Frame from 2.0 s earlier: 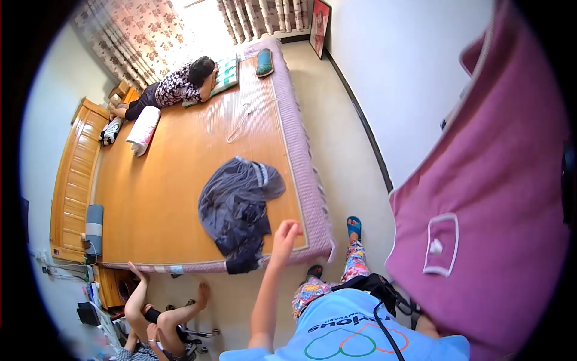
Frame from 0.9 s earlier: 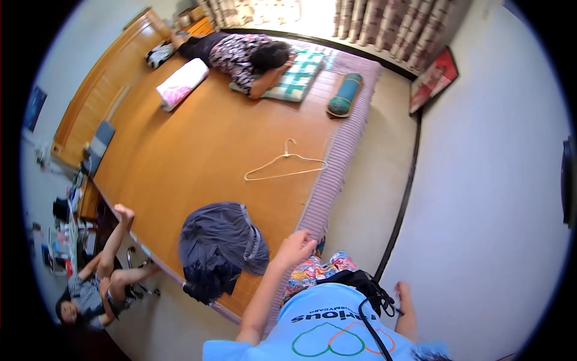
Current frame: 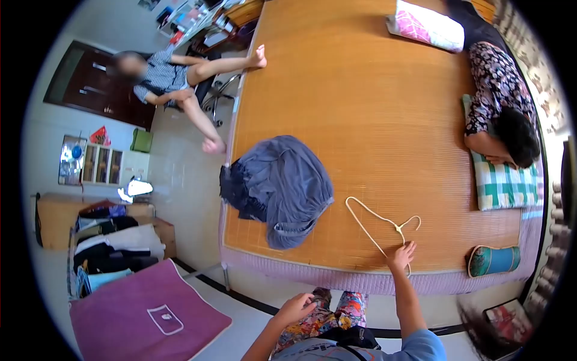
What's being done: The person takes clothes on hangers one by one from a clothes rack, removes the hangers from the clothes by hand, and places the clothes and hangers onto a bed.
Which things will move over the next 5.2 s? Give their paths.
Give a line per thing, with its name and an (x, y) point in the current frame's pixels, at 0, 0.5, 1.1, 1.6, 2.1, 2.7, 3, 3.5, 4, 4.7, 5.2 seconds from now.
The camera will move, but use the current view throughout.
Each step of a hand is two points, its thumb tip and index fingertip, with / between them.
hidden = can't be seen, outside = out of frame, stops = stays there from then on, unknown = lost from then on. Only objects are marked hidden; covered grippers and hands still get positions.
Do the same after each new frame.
gray tulle skirt: (279, 188) (279, 188) (282, 186) (260, 190) (222, 228) (231, 237) (233, 240) (205, 264) (197, 258) (212, 260) (203, 250)
white wire hanger: (386, 232) (359, 236) (343, 263) (301, 256) (287, 253) (287, 259) (271, 256) (210, 267) (253, 308) (204, 311) (203, 315)
left hand: (315, 305)/(312, 297) (308, 288)/(302, 282) (279, 224)/(272, 219) (247, 243)/(243, 242) (166, 251)/(161, 253) (171, 250)/(164, 245) (176, 265)/(168, 261) (137, 291)/(125, 289) (177, 313)/(165, 310) (195, 308)/(188, 293) (175, 304)/(163, 292)
right hand: (388, 258)/(407, 245) (359, 262)/(377, 251) (349, 278)/(342, 290) (312, 292)/(326, 275) (304, 287)/(300, 289) (310, 304)/(307, 307) (292, 298)/(277, 294) (214, 299)/(186, 303) (210, 314)/(206, 307) (156, 328)/(156, 309) (152, 330)/(164, 321)

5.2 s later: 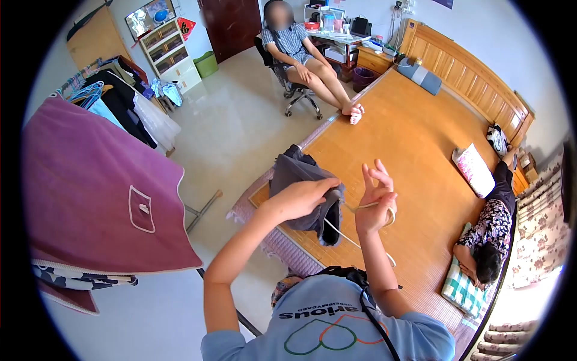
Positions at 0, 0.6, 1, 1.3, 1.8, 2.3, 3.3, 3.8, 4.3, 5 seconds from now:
gray tulle skirt: (305, 185) (311, 215) (310, 199) (292, 177) (166, 104) (246, 225) (317, 261) (280, 256) (273, 289) (265, 294)
white wire hanger: (352, 221) (376, 205) (341, 154) (335, 124) (215, 164) (135, 201) (285, 257) (257, 249) (256, 263) (278, 263)
left hand: (324, 199)/(337, 181) (353, 201)/(347, 195) (317, 160)/(317, 152) (294, 125)/(289, 117) unknown
right hand: (398, 192)/(371, 198) (420, 184)/(382, 184) (341, 239)/(348, 219) (332, 207)/(338, 193) outside (356, 79)/(369, 61) (358, 188)/(377, 174) (344, 258)/(320, 258) (318, 252)/(322, 231) (360, 241)/(359, 236)

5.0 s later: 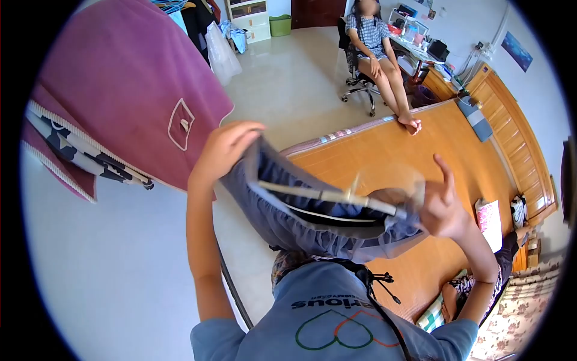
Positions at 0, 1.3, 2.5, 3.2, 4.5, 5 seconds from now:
gray tulle skirt: (316, 230) (281, 154) (266, 40) (267, 17) (309, 7) (356, 24)
white wire hanger: (343, 202) (291, 89) (284, 1) (270, 3) (310, 31) (338, 42)
left hand: (253, 130)/(260, 126) (224, 94)/(212, 92) (231, 44)/(232, 41) (249, 38)/(249, 38) (322, 6)/(324, 10) (378, 31)/(378, 35)
right hand: (414, 211)/(418, 204) (379, 120)/(382, 110) outside outside (309, 32)/(313, 29) (335, 36)/(335, 46)

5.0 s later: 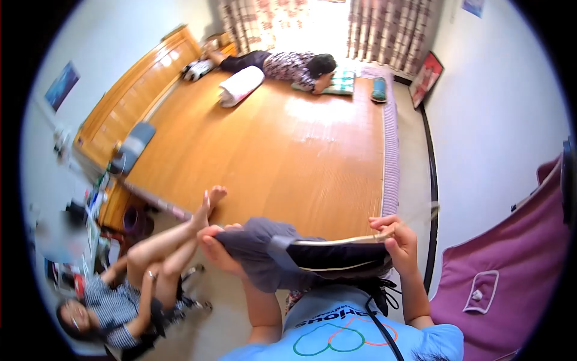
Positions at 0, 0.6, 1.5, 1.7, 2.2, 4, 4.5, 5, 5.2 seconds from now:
gray tulle skirt: (293, 257) (306, 210) (320, 224) stops
white wire hanger: (370, 244) (393, 257) outside outside (375, 326) (351, 121) hidden hidden hidden
left hand: (202, 240)/(217, 233) (301, 111)/(299, 117) (365, 324)/(379, 321) outside (373, 307)/(378, 300) (346, 281)/(338, 284) (328, 314)/(317, 314) outside unknown
right hand: (383, 246)/(380, 239) (447, 242)/(437, 241) outside outside (411, 328)/(407, 333) (391, 219)/(390, 215) (344, 252)/(342, 247) (268, 326)/(267, 321) outside

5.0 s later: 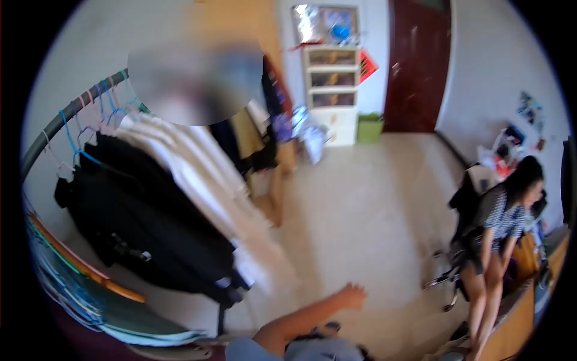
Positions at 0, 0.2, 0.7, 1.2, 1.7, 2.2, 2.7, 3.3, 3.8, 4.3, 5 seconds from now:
black garment with white lettering: (135, 248) (135, 248) (135, 248) (146, 255) (136, 257) (125, 275) (221, 318) (376, 315) (401, 326) outside outside
pale pink wire hanger: (61, 168) (61, 168) (61, 168) (68, 174) (64, 174) (42, 161) (142, 236) (373, 300) outside hidden hidden
left hand: (357, 310)/(362, 298) (303, 249)/(300, 237) (153, 176)/(135, 171) (100, 184)/(77, 179) (86, 176)/(79, 195) (59, 163)/(53, 185) (224, 297)/(215, 305) (403, 281)/(405, 280) (466, 294)/(471, 296) outside unknown
right hand: (406, 357)/(407, 358) (406, 286)/(407, 286) (305, 244)/(301, 241) (286, 249)/(280, 251) (281, 246)/(274, 249) (267, 259)/(264, 266) (252, 235)/(248, 238) (352, 314)/(349, 314) outside unknown

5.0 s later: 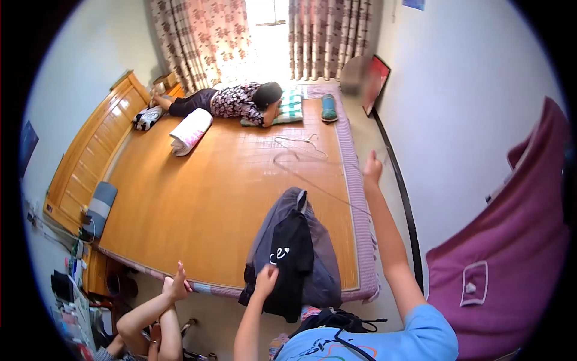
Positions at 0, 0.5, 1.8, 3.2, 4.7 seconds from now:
black garment with white lettering: (288, 262) (281, 275) stops
pale pink wire hanger: (325, 180) hidden hidden hidden (208, 355)
left hand: (276, 271)/(273, 269) (271, 353)/(269, 352) unknown
right hand: (367, 149)/(363, 159) (269, 253)/(269, 251) unknown

